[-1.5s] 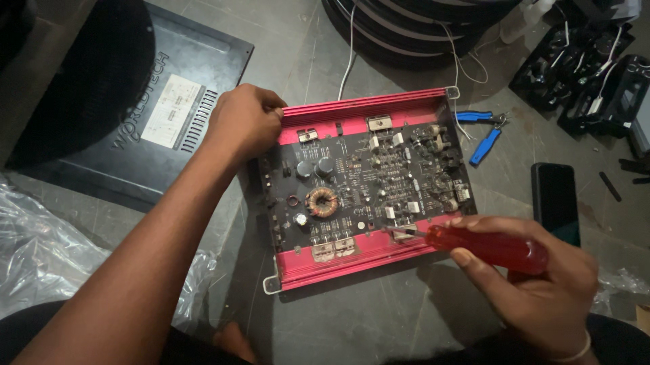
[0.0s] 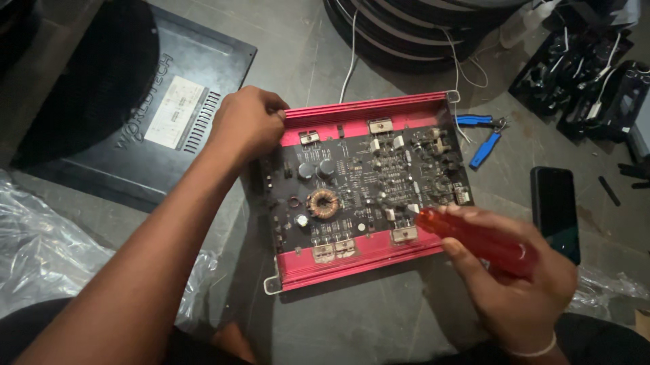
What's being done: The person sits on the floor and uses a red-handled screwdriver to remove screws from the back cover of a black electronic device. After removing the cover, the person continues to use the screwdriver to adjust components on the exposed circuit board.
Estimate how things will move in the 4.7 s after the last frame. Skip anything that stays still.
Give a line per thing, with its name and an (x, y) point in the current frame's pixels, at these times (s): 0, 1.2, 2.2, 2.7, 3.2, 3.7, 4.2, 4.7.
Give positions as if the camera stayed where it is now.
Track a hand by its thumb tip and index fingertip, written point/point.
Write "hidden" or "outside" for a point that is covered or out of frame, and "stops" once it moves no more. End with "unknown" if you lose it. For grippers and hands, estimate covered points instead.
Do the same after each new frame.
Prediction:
red-handled screwdriver: (459, 234) (435, 213) (438, 209) (448, 213) (447, 211) (447, 212) (439, 211) (448, 201)
right hand: (451, 235)/(467, 211) (426, 224)/(443, 196) (426, 218)/(441, 192) (437, 221)/(452, 194) (438, 218)/(454, 192) (436, 218)/(453, 192) (429, 218)/(445, 189) (440, 205)/(453, 182)

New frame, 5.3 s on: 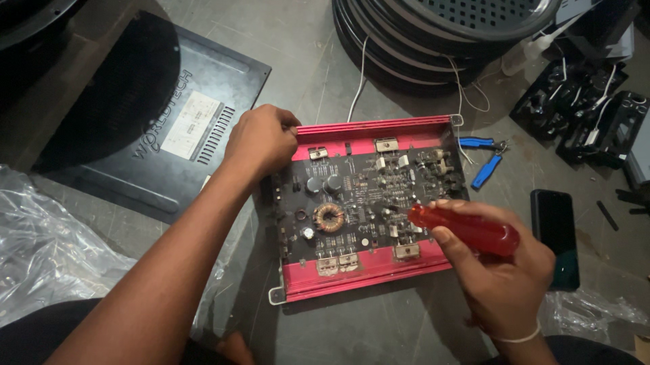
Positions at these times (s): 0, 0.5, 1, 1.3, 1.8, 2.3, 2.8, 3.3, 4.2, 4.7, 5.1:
red-handled screwdriver: (450, 224) (449, 215) (450, 231) (449, 229) (446, 221) (448, 214) (444, 209) (444, 212) (454, 217) (455, 220) (339, 179)
left hand: (294, 131)/(296, 126) (295, 130)/(296, 126) (293, 130)/(297, 126) (293, 130)/(296, 127) (294, 130)/(297, 126) (294, 130)/(296, 125) (294, 130)/(297, 125) (292, 129)/(294, 124) (284, 125)/(287, 122) (187, 20)/(208, 25) (259, 108)/(270, 101)
right hand: (441, 229)/(454, 206) (435, 220)/(453, 197) (441, 236)/(459, 212) (440, 232)/(455, 210) (436, 226)/(452, 202) (439, 218)/(456, 196) (435, 214)/(456, 194) (434, 217)/(452, 194) (448, 221)/(466, 199) (451, 223)/(468, 201) (335, 181)/(356, 158)

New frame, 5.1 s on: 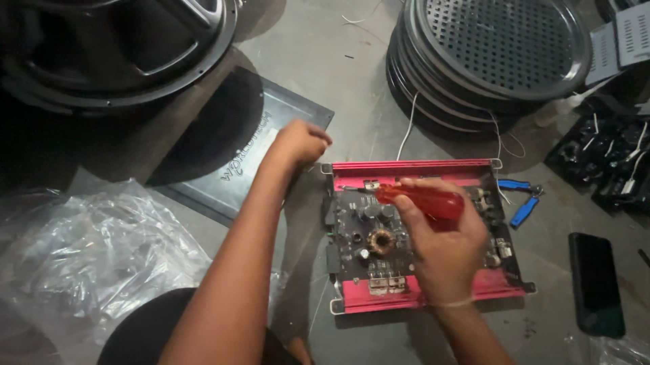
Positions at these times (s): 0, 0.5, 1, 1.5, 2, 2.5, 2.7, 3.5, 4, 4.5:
red-handled screwdriver: (406, 198) (392, 186) (390, 185) (399, 196) (392, 186) (389, 200) (402, 198) (394, 209) (426, 193) (415, 215)
left hand: (321, 144)/(328, 138) (321, 162)/(330, 160) (325, 163)/(333, 157) (325, 159)/(333, 155) stops
right hand: (404, 199)/(420, 182) (382, 185)/(394, 170) (381, 188)/(391, 172) (390, 197)/(402, 183) (385, 186)/(397, 172) (383, 199)/(396, 185) (394, 191)/(405, 179) (381, 211)/(392, 198) (418, 191)/(428, 178) (404, 216)/(412, 199)

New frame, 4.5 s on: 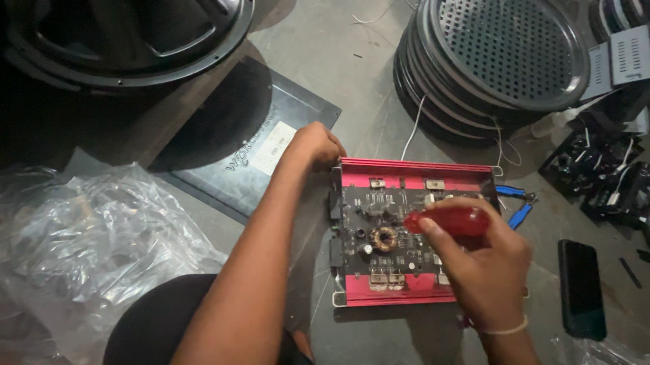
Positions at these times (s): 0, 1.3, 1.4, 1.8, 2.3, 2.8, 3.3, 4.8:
red-handled screwdriver: (437, 221) (420, 218) (426, 218) (425, 218) (438, 195) (447, 185) (453, 174) (438, 161)
right hand: (425, 221)/(434, 205) (411, 219)/(424, 203) (417, 218)/(429, 202) (417, 217)/(428, 200) (429, 195)/(443, 183) (440, 185)/(449, 176) (445, 173)/(457, 165) (428, 159)/(442, 152)

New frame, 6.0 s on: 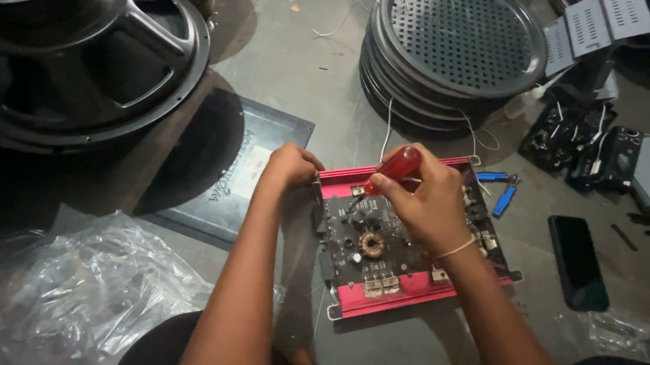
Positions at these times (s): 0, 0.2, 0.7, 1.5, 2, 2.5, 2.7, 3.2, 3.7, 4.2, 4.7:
red-handled screwdriver: (386, 175) (384, 175) (377, 172) (378, 174) (380, 177) (383, 182) (381, 187) (383, 195) (516, 273) (585, 335) (564, 312)
left hand: (314, 175)/(321, 169) (312, 176)/(321, 169) (311, 174)/(322, 169) (311, 174)/(321, 169) (311, 172)/(322, 167) (313, 173)/(322, 169) (310, 172)/(323, 168) (313, 170)/(322, 166) (337, 203)/(333, 195) (356, 227)/(352, 220) (387, 193)/(375, 194)
right hand: (377, 176)/(386, 166) (373, 176)/(382, 166) (365, 170)/(381, 166) (368, 171)/(382, 164) (371, 170)/(384, 165) (376, 171)/(389, 172) (375, 178)/(388, 176) (376, 185)/(389, 182) (517, 263)/(529, 253) (598, 325)/(596, 316) (581, 304)/(577, 304)

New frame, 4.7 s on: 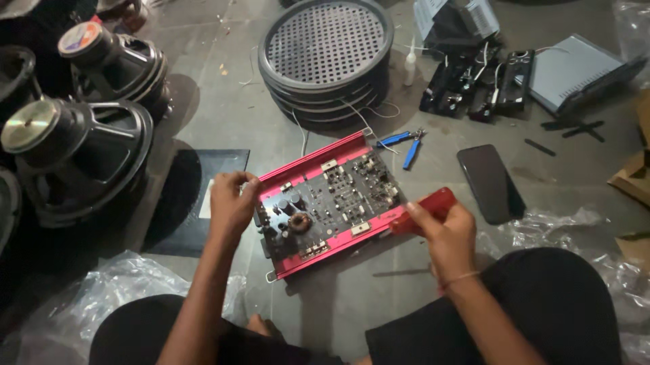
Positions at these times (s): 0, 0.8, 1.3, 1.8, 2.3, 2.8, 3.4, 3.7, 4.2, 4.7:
red-handled screwdriver: (409, 219) (414, 217) (405, 234) (420, 243) (409, 224) (432, 226) (389, 234) (319, 232) (286, 230) (289, 232)
left hand: (262, 183)/(259, 186) (391, 174)/(388, 154) (304, 292)/(304, 272) (285, 321)/(286, 309) (279, 313)/(282, 302) (149, 243)/(152, 206) (206, 188)/(212, 162) (311, 255)/(329, 223) (323, 241)/(332, 237) (327, 242)/(330, 239)
right hand: (415, 208)/(420, 210) (411, 212)/(413, 218) (411, 218)/(416, 220) (422, 223)/(426, 225) (420, 211)/(423, 212) (446, 213)/(451, 213) (407, 221)/(406, 218) (315, 228)/(325, 206) (278, 227)/(286, 204) (281, 231)/(290, 206)

